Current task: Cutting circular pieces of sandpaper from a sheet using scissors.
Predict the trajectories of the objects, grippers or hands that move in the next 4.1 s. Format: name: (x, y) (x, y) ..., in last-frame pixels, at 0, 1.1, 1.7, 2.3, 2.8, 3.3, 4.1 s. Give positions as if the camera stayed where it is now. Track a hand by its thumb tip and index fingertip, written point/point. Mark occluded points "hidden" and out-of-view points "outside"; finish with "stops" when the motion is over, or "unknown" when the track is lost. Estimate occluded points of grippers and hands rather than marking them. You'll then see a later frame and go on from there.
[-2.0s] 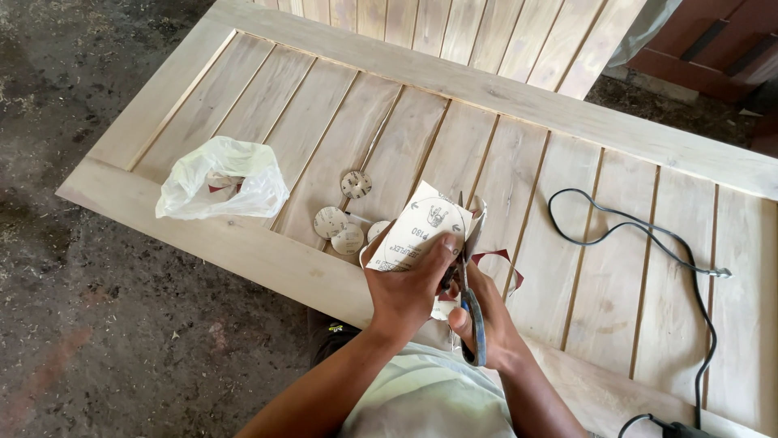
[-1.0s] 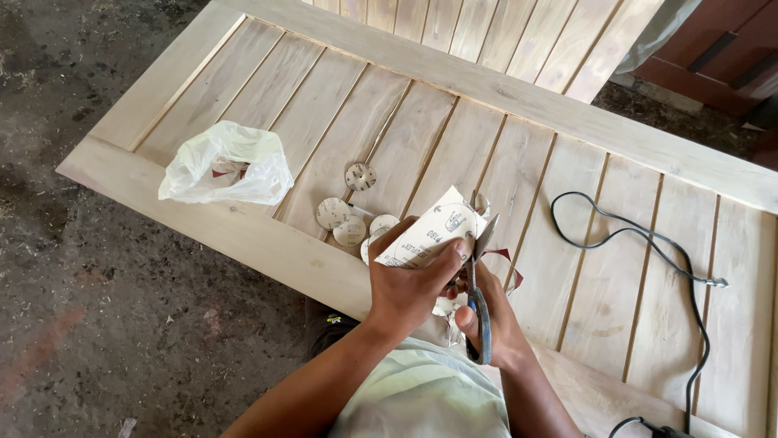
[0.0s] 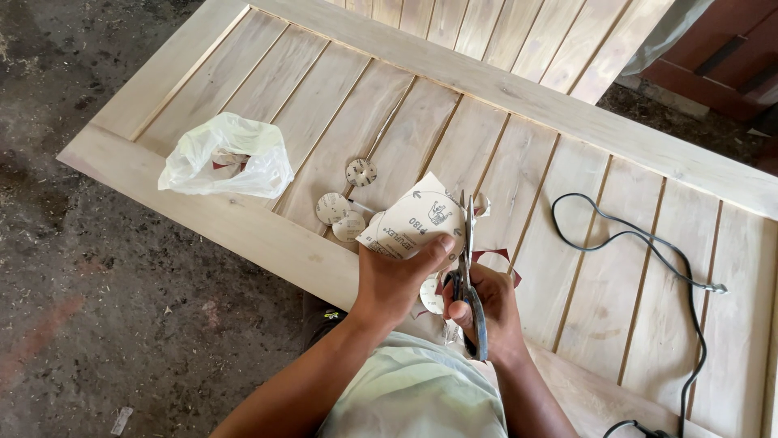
P180 sandpaper piece with traced circle: (417, 224) (416, 240) (421, 228) (424, 216) (422, 215) stops
left hand: (447, 239)/(444, 231) (436, 267)/(434, 234) (430, 240)/(429, 220) (452, 226)/(447, 230) (447, 226)/(442, 227) (444, 232)/(442, 234) (443, 237)/(429, 236)

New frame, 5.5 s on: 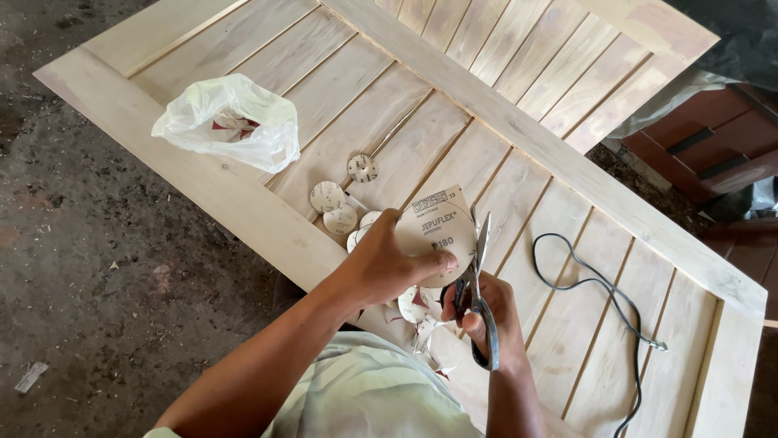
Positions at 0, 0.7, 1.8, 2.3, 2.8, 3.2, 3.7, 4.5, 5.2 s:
scissors with dark handles: (475, 292) (502, 263) (462, 283) (469, 291) (467, 292) (465, 289) (466, 293) (464, 291) (472, 298)
P180 sandpaper piece with traced circle: (436, 234) (447, 248) (434, 221) (443, 229) (441, 228) (434, 227) (436, 229) (428, 230) (431, 240)
left hand: (453, 262)/(418, 237) (450, 261)/(455, 254) (457, 229)/(455, 230) (467, 238)/(463, 229) (463, 239)/(464, 236) (460, 239)/(456, 240) (461, 245)/(458, 237) (455, 247)/(451, 243) (449, 244)/(448, 244)
right hand: (472, 327)/(452, 305) (463, 271)/(466, 271) (451, 303)/(434, 290) (460, 315)/(450, 258) (456, 317)/(436, 283) (454, 317)/(436, 293) (452, 319)/(441, 261) (457, 326)/(439, 298) (472, 336)/(434, 299)

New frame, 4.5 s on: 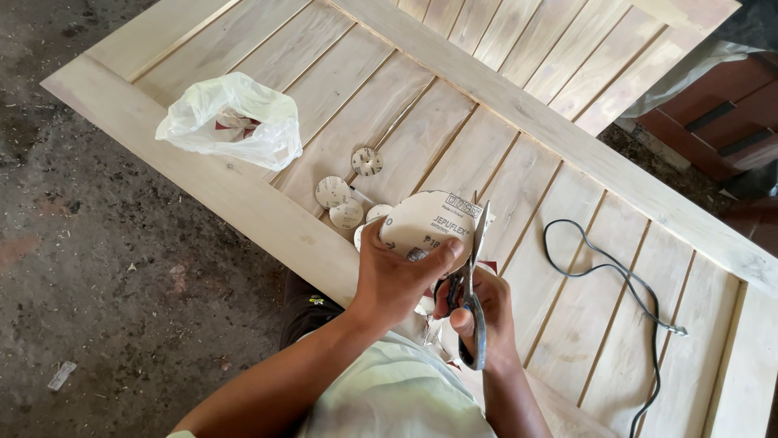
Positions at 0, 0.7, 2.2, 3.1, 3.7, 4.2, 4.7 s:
scissors with dark handles: (468, 287) (476, 295) (470, 291) (463, 294) (462, 290) (497, 271) (504, 288)
P180 sandpaper piece with traced circle: (428, 227) (432, 237) (427, 247) (418, 253) (413, 260) (393, 212) (417, 257)
left hand: (456, 243)/(453, 239) (450, 241)/(449, 241) (444, 259)/(435, 254) (432, 267)/(426, 257) (424, 276)/(424, 266) (399, 229)/(400, 219) (426, 263)/(427, 250)
right hand: (460, 324)/(443, 294) (475, 335)/(438, 296) (466, 332)/(445, 295) (461, 336)/(449, 314) (454, 319)/(447, 308) (483, 281)/(502, 297) (470, 290)/(462, 279)

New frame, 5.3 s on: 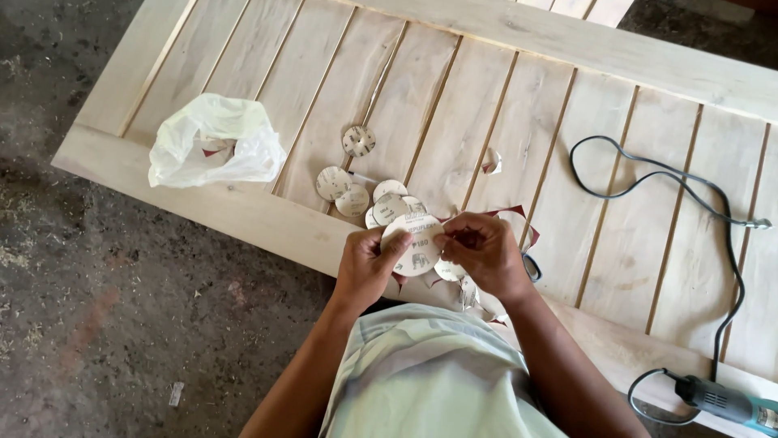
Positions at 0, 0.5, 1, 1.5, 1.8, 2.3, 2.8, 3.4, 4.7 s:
P180 sandpaper piece with traced circle: (413, 245) (411, 251) (422, 259) (366, 253) (405, 265) (415, 267) (424, 272) (390, 270) (395, 289)
left hand: (409, 235)/(415, 242) (406, 240)/(412, 241) (419, 248)/(423, 252) (360, 234)/(366, 242) (405, 251)/(404, 255) (418, 255)/(409, 258) (424, 265)/(404, 275) (389, 256)/(387, 258) (386, 278)/(395, 266)
right hand: (440, 241)/(442, 236) (483, 216)/(476, 239) (456, 257)/(456, 263) (499, 250)/(489, 245) (446, 275)/(444, 273) (457, 280)/(458, 281) (462, 288)/(459, 288) (450, 273)/(447, 268) (440, 304)/(443, 301)

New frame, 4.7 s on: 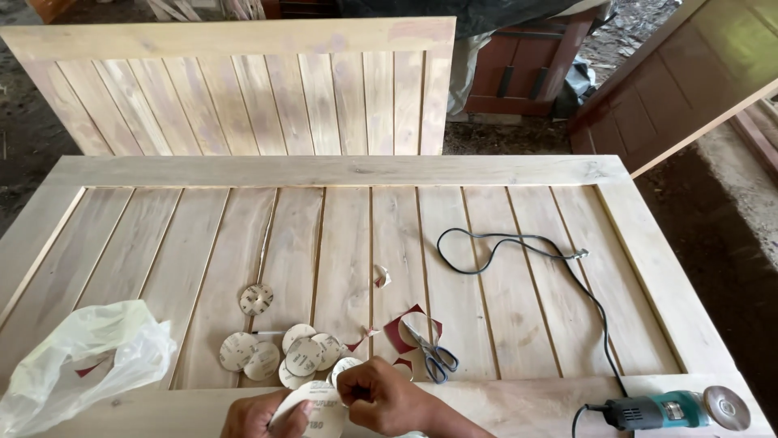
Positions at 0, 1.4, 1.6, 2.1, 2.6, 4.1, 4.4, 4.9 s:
P180 sandpaper piece with traced circle: (314, 414) (511, 313) (432, 292) (371, 362) hidden hidden hidden hidden
stack of sandpaper discs: (346, 370) (346, 370) (346, 370) (346, 370) (362, 353) (285, 369) stops
red sandpaper offcut with round hole: (411, 330) (411, 330) (411, 330) (411, 330) (411, 330) (401, 313) (402, 314) (387, 277)
bunch of small sandpaper scraps: (400, 393) (400, 393) (400, 393) hidden hidden (373, 400) (394, 403) (367, 324)
left hand: (305, 406)/(312, 390) (236, 376)/(263, 363) (243, 382)/(265, 379) (327, 395)/(325, 400) (371, 366)/(355, 359) (376, 411)/(373, 415) (390, 414)/(387, 407) (367, 343)/(361, 320)
right hand: (356, 411)/(359, 407) (488, 258)/(486, 261) (412, 263)/(422, 276) (385, 379)/(391, 359) (385, 392)/(369, 372) (407, 339)/(395, 307) (417, 318)/(425, 303) (409, 275)/(410, 261)

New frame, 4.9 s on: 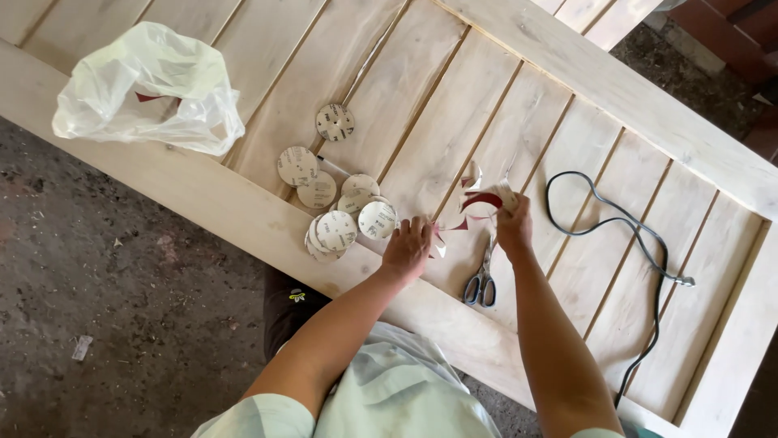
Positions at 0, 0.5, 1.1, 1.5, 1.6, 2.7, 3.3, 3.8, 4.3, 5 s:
white plastic bag: (148, 91) (148, 91) (148, 91) (148, 91) (148, 91) (148, 91) (163, 84) (133, 68) (93, 61) (119, 101)
red sandpaper offcut with round hole: (484, 203) (460, 187) (473, 198) (477, 216) (459, 216) (18, 157) hidden hidden hidden hidden
bunch of small sandpaper scraps: (435, 243) (449, 235) (445, 235) (419, 255) (400, 260) (68, 78) hidden hidden hidden hidden
left hand: (420, 251)/(426, 225) (431, 253)/(438, 238) (430, 252)/(432, 249) (414, 264)/(407, 262) (402, 263)/(393, 261) (82, 79)/(63, 76) (80, 37)/(93, 51) (45, 44)/(69, 74) outside/(0, 17) (70, 97)/outside
right hand: (502, 207)/(513, 193) (460, 205)/(461, 163) (476, 211)/(477, 205) (476, 233)/(482, 220) (457, 235)/(460, 221) (53, 136)/(40, 129) (200, 67)/(226, 75) (145, 61)/(203, 85) (141, 145)/(165, 124) (147, 156)/(154, 157)

